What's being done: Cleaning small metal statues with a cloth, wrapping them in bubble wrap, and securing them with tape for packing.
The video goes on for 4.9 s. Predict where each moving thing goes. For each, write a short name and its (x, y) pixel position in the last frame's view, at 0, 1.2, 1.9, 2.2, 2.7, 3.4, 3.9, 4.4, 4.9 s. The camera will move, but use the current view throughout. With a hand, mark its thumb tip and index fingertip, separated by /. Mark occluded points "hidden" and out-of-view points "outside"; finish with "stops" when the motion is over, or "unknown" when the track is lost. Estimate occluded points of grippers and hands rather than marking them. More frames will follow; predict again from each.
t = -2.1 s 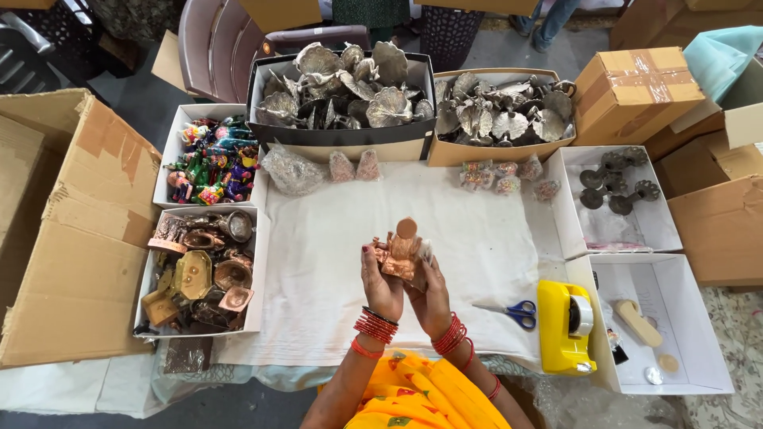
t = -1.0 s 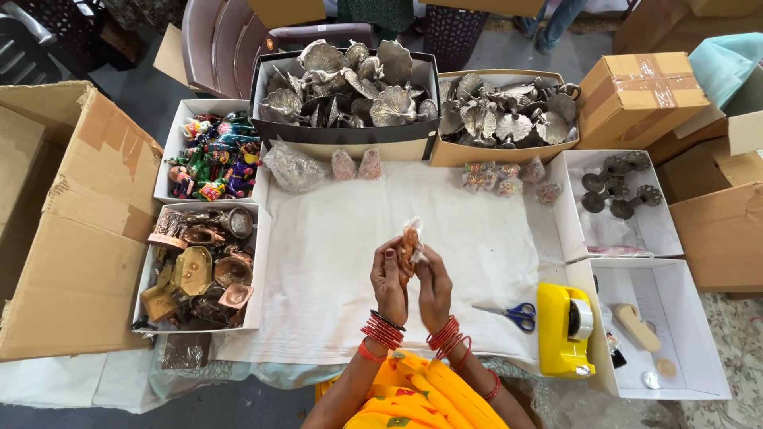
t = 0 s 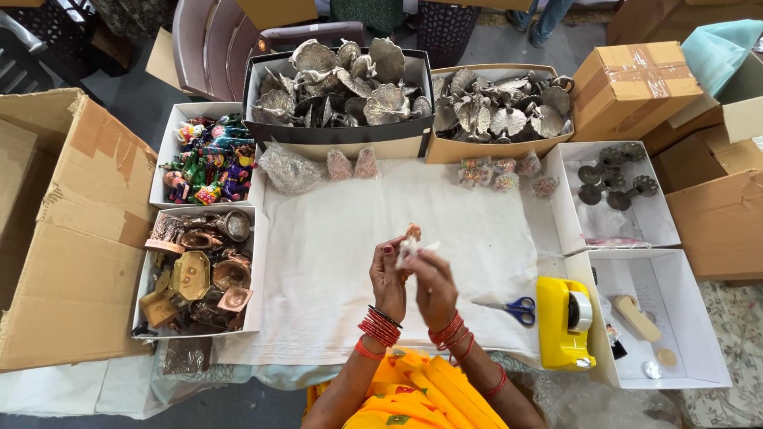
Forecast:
copper seated deity statue: (410, 241) (409, 261) (397, 257) (411, 264) (405, 260) (400, 258) (389, 252) stops
small white cleaning cloth: (409, 251) (428, 258) (409, 261) (426, 237) (421, 248) (411, 269) (406, 281) (412, 269) (409, 269)
left hand: (386, 251)/(400, 242) (384, 252)/(401, 249) (377, 246)/(394, 244) (388, 251)/(408, 251) (378, 247)/(399, 245) (376, 249)/(396, 245) (365, 247)/(384, 240) (375, 248)/(399, 239) (369, 251)/(393, 240)
right hand: (412, 269)/(405, 261) (437, 258)/(432, 243) (413, 280)/(409, 266) (436, 254)/(431, 239) (433, 265)/(423, 253) (423, 279)/(416, 274) (423, 294)/(411, 283) (416, 286)/(409, 278) (418, 286)/(408, 274)

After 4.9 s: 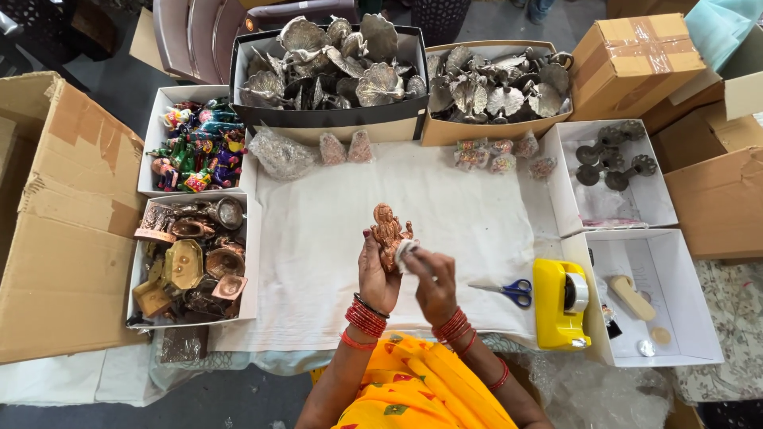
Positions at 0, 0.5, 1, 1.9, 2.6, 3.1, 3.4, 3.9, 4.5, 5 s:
copper seated deity statue: (389, 235) (394, 233) (397, 240) (401, 244) (407, 248) (412, 257) (412, 256) (412, 251) (416, 256) (417, 263)
small white cleaning cloth: (405, 254) (407, 259) (421, 266) (417, 268) (426, 257) (435, 262) (435, 260) (428, 259) (438, 251) (450, 230)
left hand: (364, 236)/(388, 224) (368, 232)/(403, 225) (386, 240)/(400, 224) (386, 242)/(406, 233) (397, 243)/(402, 239) (395, 245)/(406, 243) (395, 244)/(405, 241) (404, 249)/(407, 240) (401, 247)/(409, 241) (400, 248)/(414, 249)
right hand: (414, 271)/(404, 259) (416, 277)/(404, 263) (436, 278)/(425, 262) (425, 278)/(420, 269) (449, 265)/(428, 251) (441, 261)/(432, 253) (451, 268)/(442, 261) (442, 260)/(434, 252) (450, 255)/(439, 246) (465, 236)/(459, 226)

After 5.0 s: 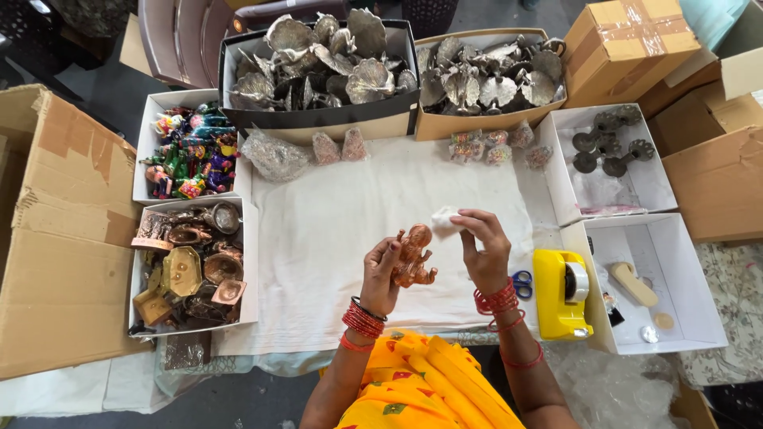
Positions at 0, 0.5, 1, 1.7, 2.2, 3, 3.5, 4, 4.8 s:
copper seated deity statue: (412, 256) (397, 255) (397, 262) (398, 260) (389, 260) (388, 263) (384, 261) (381, 257) (377, 257)
small white cleaning cloth: (445, 222) (410, 268) (409, 281) (417, 263) (406, 270) (405, 257) (406, 260) (396, 275) (391, 279)
left hand: (395, 243)/(409, 243) (380, 236)/(400, 237) (387, 242)/(407, 242) (387, 242)/(409, 238) (382, 242)/(402, 232) (383, 245)/(407, 240) (379, 242)/(402, 237) (377, 239)/(398, 236) (370, 243)/(393, 235)
right hand: (460, 227)/(453, 218) (424, 273)/(416, 260) (426, 281)/(411, 277) (434, 264)/(419, 256) (423, 276)/(409, 264) (414, 272)/(407, 260) (423, 267)/(410, 259) (416, 281)/(403, 276) (412, 287)/(404, 276)

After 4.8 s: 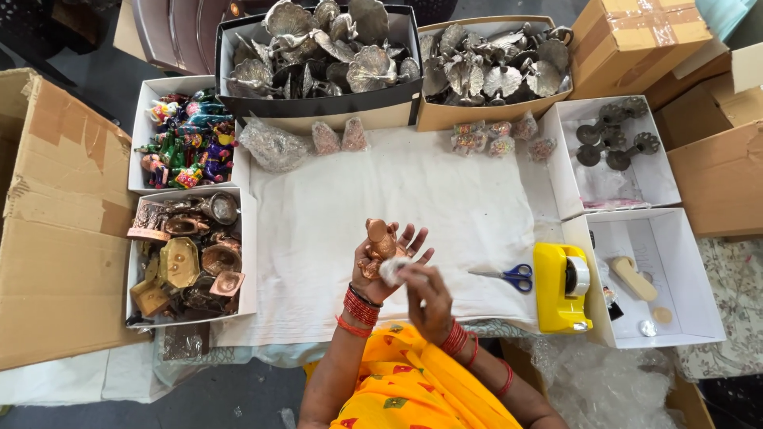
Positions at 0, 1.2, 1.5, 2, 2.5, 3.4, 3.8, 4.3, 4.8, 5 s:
copper seated deity statue: (379, 248) (381, 249) (381, 250) (385, 249) (389, 250) (395, 237) (398, 241) (402, 240) stops
small white cleaning cloth: (393, 271) (406, 278) (440, 264) (420, 256) (398, 280) (412, 263) (418, 266) (436, 261) (436, 252) (440, 251)
left hand: (372, 234)/(395, 226) (375, 231)/(394, 227) (372, 235)/(392, 228) (378, 229)/(399, 219) (379, 231)/(399, 225) (377, 229)/(397, 220) (381, 234)/(393, 228) (386, 233)/(392, 228) stops
right hand: (414, 278)/(406, 267) (424, 280)/(411, 272) (450, 265)/(441, 261) (427, 266)/(428, 253) (407, 291)/(399, 278) (421, 270)/(420, 262) (421, 273)/(412, 267) (440, 268)/(426, 263) (447, 259)/(438, 252) (453, 259)/(442, 253)

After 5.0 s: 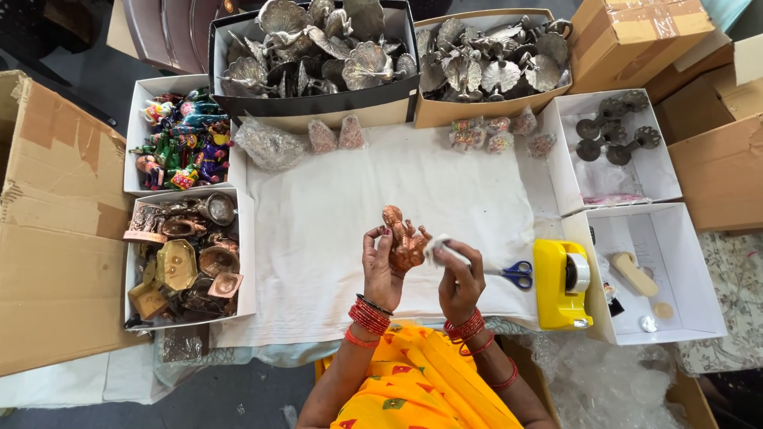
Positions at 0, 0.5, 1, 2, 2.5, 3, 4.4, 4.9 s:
small white cleaning cloth: (438, 250) (426, 248) (429, 248) (407, 258) (404, 262) (408, 261) (429, 239) (437, 237)
left hand: (385, 232)/(388, 227) (386, 234)/(383, 230) (388, 230)/(396, 217) (381, 229)/(399, 219) (382, 229)/(400, 220) (378, 232)/(406, 237) (385, 230)/(414, 224) (400, 235)/(422, 229)
right hand: (450, 258)/(439, 252) (433, 268)/(431, 250) (431, 267)/(429, 252) (419, 271)/(401, 262) (413, 273)/(401, 262) (412, 272)/(403, 266) (433, 246)/(425, 240) (441, 248)/(434, 244)

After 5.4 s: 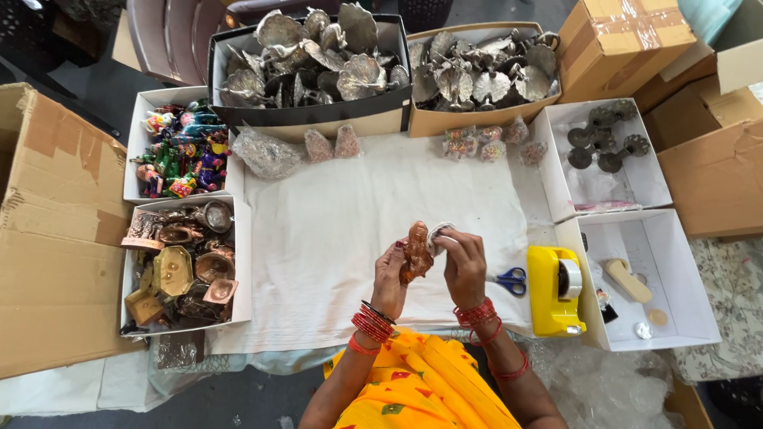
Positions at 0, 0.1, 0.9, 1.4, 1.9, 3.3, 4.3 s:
small white cleaning cloth: (439, 238) (438, 243) (412, 263) (412, 260) (419, 247) (417, 251) (446, 227)
right hand: (441, 246)/(435, 241) (446, 251)/(438, 245) (415, 281)/(406, 273) (423, 272)/(416, 265) (421, 270)/(412, 262) (420, 263)/(415, 257) (481, 231)/(462, 215)

